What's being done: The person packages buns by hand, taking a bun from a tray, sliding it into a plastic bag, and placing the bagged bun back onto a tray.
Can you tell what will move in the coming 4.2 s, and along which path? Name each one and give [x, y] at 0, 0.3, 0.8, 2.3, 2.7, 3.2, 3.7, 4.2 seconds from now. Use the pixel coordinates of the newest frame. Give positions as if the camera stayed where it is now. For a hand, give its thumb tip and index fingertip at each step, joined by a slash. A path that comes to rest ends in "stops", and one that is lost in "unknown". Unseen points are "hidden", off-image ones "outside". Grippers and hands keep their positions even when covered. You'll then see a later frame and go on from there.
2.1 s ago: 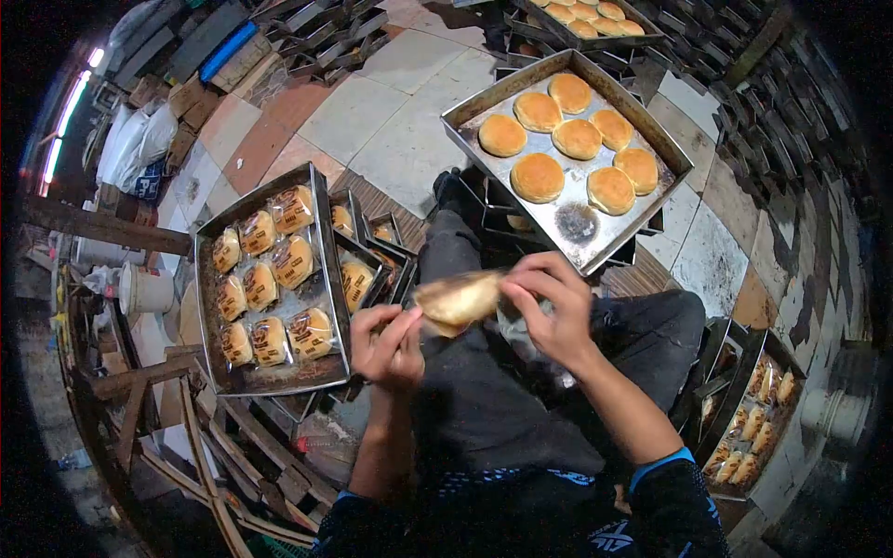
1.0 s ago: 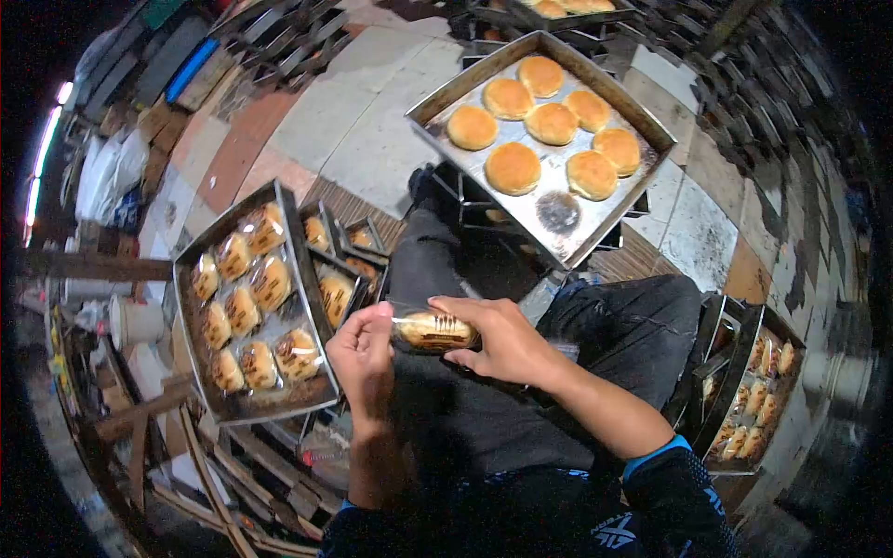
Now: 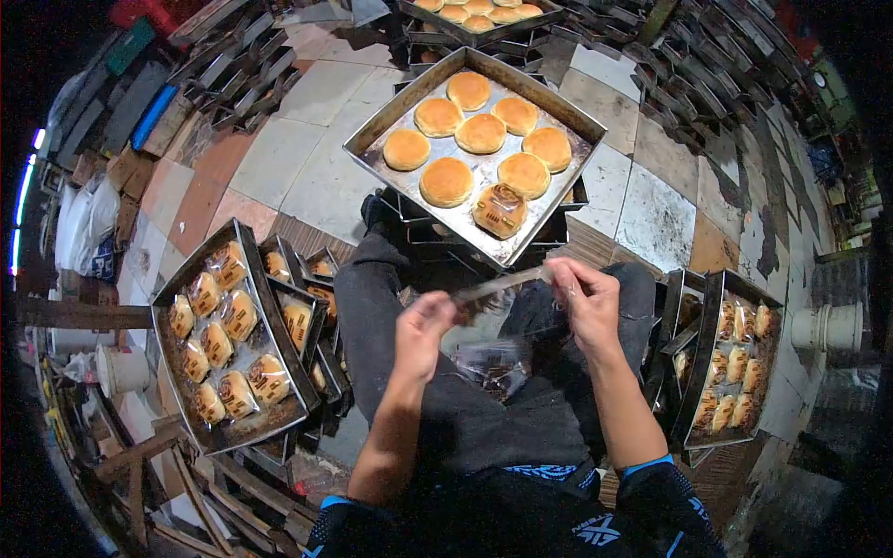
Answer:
round golden bun: [446, 183] [446, 183] [433, 188] [482, 189] [458, 316] [400, 396] [386, 299] [426, 323]
clear printed plastic bag: [495, 289] [406, 293] [403, 280] [399, 274] [425, 309] [349, 330] [386, 298] [428, 321]
left hand: [453, 308]/[453, 301] [340, 291]/[342, 288] [330, 277]/[336, 275] [325, 284]/[334, 283] [349, 307]/[352, 301] [271, 479]/[307, 330] [321, 325]/[370, 278] [360, 340]/[403, 310]
right hand: [549, 274]/[542, 267] [467, 192]/[467, 202] [452, 179]/[463, 165] [496, 174]/[465, 167] [491, 331]/[468, 296] [461, 464]/[405, 469] [443, 436]/[432, 424] [437, 368]/[441, 356]

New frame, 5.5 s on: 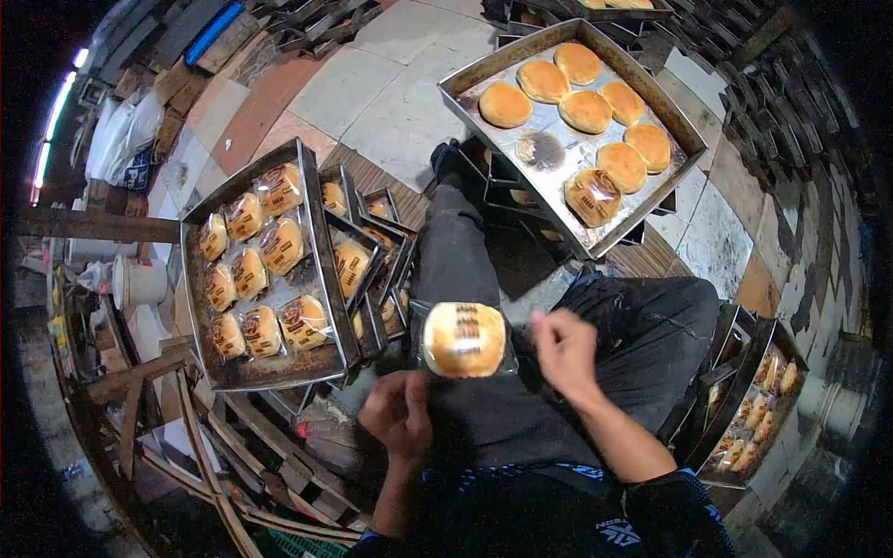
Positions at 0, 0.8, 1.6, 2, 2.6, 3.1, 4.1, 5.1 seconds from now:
round golden bun: [463, 339] [548, 142] stops
round golden bun: [505, 105] [505, 105] [505, 105] [501, 110] [555, 221] [512, 252] [528, 356] [471, 336]
clear printed plastic bag: [463, 339] [548, 142] stops
clear printed plastic bag: hidden [566, 352] [474, 231] [495, 290] [497, 240] [496, 232] [522, 343] [472, 336]
left hand: [414, 371]/[415, 372] [549, 335]/[548, 324] [415, 230]/[423, 229] [395, 224]/[406, 222] [435, 226]/[439, 220] [483, 302]/[529, 233] [471, 345]/[474, 323] [417, 360]/[415, 363]
right hand: [536, 315]/[537, 330] [590, 254]/[589, 251] [641, 217]/[642, 208] [476, 85]/[499, 83] [583, 226]/[567, 192] [547, 395]/[534, 362] [585, 331]/[576, 323] [519, 320]/[523, 340]

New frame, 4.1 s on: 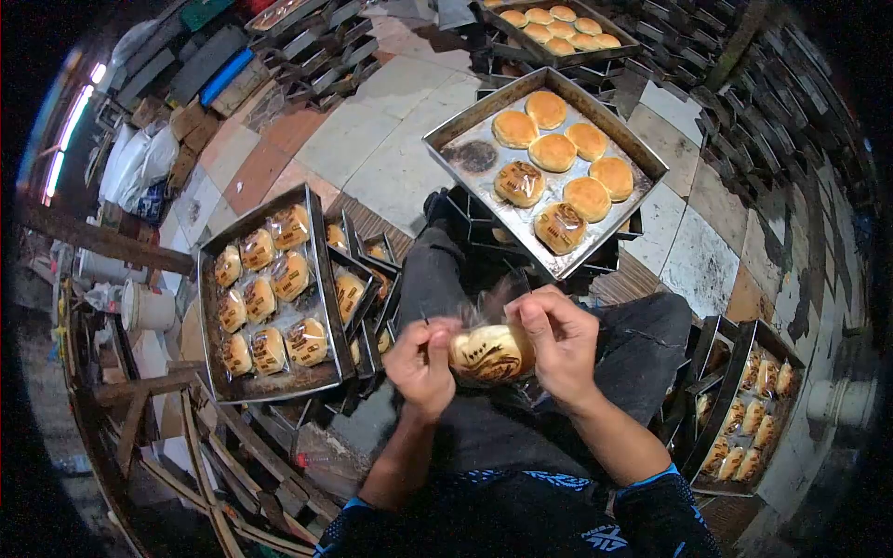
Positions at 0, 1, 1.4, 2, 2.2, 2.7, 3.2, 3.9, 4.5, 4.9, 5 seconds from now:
round golden bun: [490, 353] [451, 352] [439, 287] [479, 149] stops
round golden bun: [611, 179] [611, 179] [611, 179] [611, 179] [611, 179] [611, 179] [613, 180] [648, 161] [543, 305] [528, 317] [533, 318]
clear printed plastic bag: [490, 349] [453, 354] [440, 289] [479, 149] stops
clear printed plastic bag: hidden hidden hidden hidden [533, 373] [506, 261] [477, 272] [486, 263] [471, 303] [471, 317] [471, 317]
left hand: [432, 331]/[439, 320] [400, 363]/[398, 367] [358, 279]/[372, 281] [518, 355]/[514, 351] [539, 346]/[524, 339] [449, 252]/[449, 249] [419, 236]/[425, 242] [428, 236]/[432, 241] [409, 287]/[409, 284] [398, 295]/[399, 282] [397, 297]/[400, 285]
right hand: [516, 311]/[511, 307] [491, 334]/[496, 353] [440, 284]/[442, 253] [527, 335]/[526, 326] [548, 357]/[550, 346] [574, 245]/[570, 242] [615, 151]/[619, 164] [661, 149]/[653, 155] [565, 321]/[554, 286] [566, 346]/[544, 300] [569, 344]/[546, 300]

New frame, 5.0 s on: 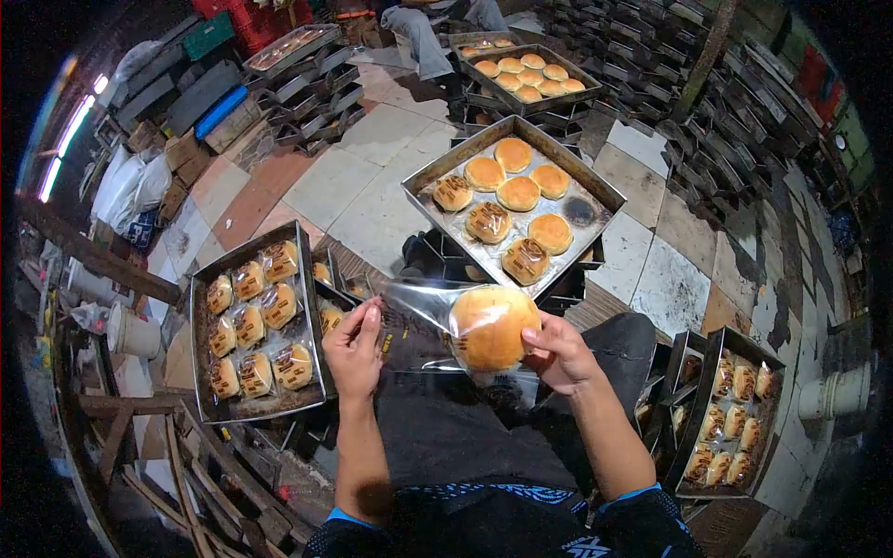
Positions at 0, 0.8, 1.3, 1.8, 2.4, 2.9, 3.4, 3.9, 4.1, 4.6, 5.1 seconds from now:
round golden bun: [494, 328] [426, 339] [447, 342] [449, 329] [424, 365] [425, 298] [429, 333] [436, 368] [423, 337] [429, 346] [412, 360]
clear printed plastic bag: [440, 328] [373, 282] [384, 294] [392, 276] [385, 326] [426, 306] [429, 340] [438, 376] [426, 344] [431, 349] [412, 361]
left hand: [377, 313]/[380, 304] [344, 348]/[402, 291] [404, 344]/[415, 297] [376, 344]/[418, 292] [322, 381]/[335, 266] [388, 302]/[422, 269] [380, 320]/[431, 305] [371, 342]/[375, 340] [377, 334]/[376, 326] [374, 350]/[375, 351] [368, 322]/[371, 322]
right hand: [524, 345]/[504, 312] [458, 400]/[452, 363] [467, 348]/[466, 340] [472, 370]/[451, 343] [456, 404]/[427, 390] [460, 401]/[451, 390] [479, 355]/[481, 334] [479, 325]/[481, 317] [453, 320]/[455, 318] [458, 317]/[462, 337] [421, 359]/[419, 320]

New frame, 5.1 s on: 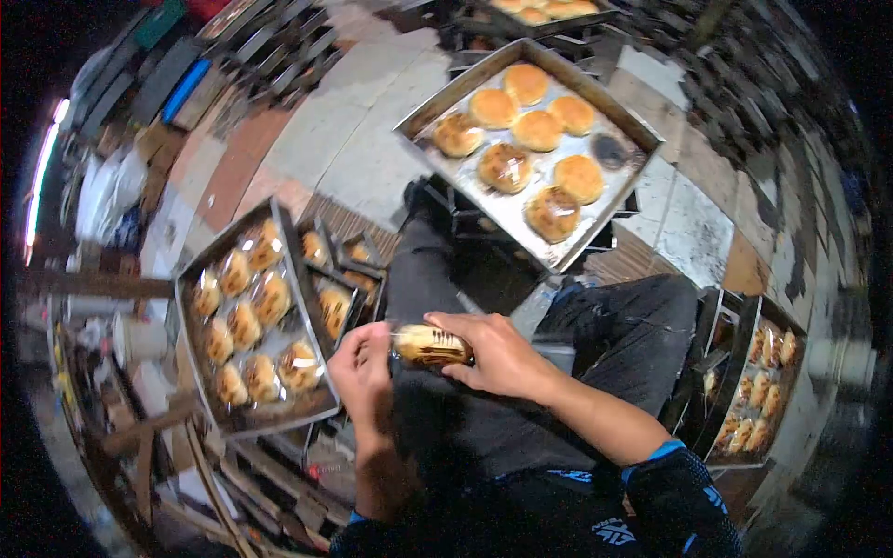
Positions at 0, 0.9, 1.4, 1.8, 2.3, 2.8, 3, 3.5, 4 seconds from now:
round golden bun: [431, 345] [616, 143] stops
round golden bun: [578, 179] [578, 179] [578, 179] [581, 181] [578, 178] [578, 183] [585, 188] [564, 228] [557, 357]
clear printed plastic bag: [431, 345] [616, 143] stops
clear printed plastic bag: hidden [544, 371] [542, 326] [459, 276] [462, 271] [465, 268] [468, 269] [469, 259] [498, 342]
left hand: [375, 332]/[378, 329] [530, 355]/[527, 347] [480, 289]/[481, 284] [406, 263]/[413, 262] [406, 260]/[417, 264] [406, 263]/[415, 266] [409, 265]/[417, 266] [411, 260]/[420, 263] [427, 319]/[427, 310]
right hand: [447, 370]/[439, 321] [585, 329]/[586, 313] [610, 300]/[608, 295] [577, 148]/[590, 160] [574, 150]/[589, 164] [588, 152]/[592, 169] [575, 163]/[580, 168] [591, 224]/[570, 208] [586, 374]/[557, 338]

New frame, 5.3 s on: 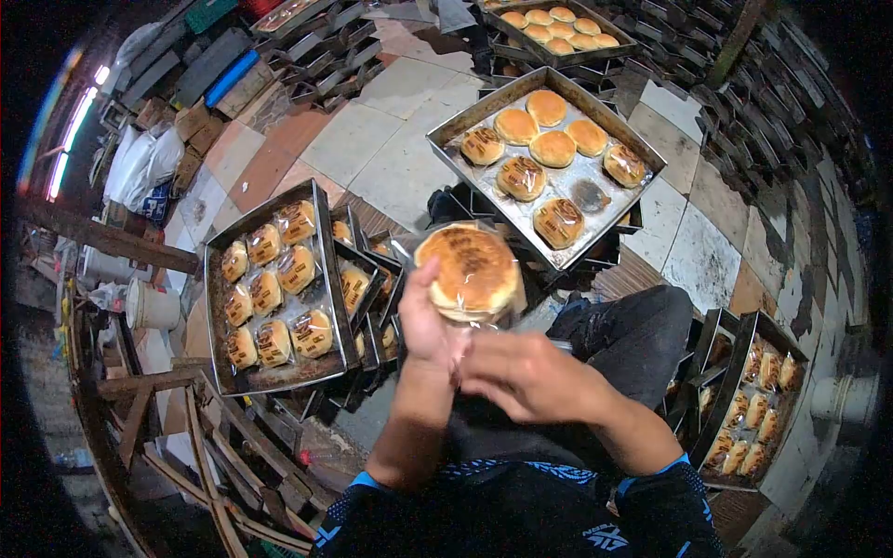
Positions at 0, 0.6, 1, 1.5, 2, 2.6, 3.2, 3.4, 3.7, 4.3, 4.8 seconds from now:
round golden bun: [467, 272] [498, 337] [447, 307] [451, 316] [450, 313] [600, 186] stops
clear printed plastic bag: [465, 276] [498, 336] [452, 316] [454, 319] [447, 314] [600, 186] stops
clear printed plastic bag: hidden hidden hidden hidden hidden [539, 358] [536, 359] [523, 359] [532, 365] [552, 335] [488, 246]
left hand: [415, 258]/[462, 235] [442, 320]/[445, 300] [411, 318]/[405, 309] [402, 332]/[404, 336] [390, 287]/[400, 292] [519, 346]/[519, 338] [512, 371]/[520, 328] [517, 364]/[510, 317] [521, 364]/[515, 354] [530, 335]/[526, 319] [425, 226]/[425, 230]
right hand: [478, 411]/[480, 393] [531, 296]/[530, 290] [485, 300]/[492, 295] [493, 301]/[495, 323] [458, 323]/[457, 276] [565, 307]/[566, 306] [547, 356]/[542, 319] [541, 375]/[537, 337] [540, 370]/[537, 350] [598, 308]/[591, 299] [587, 134]/[592, 144]

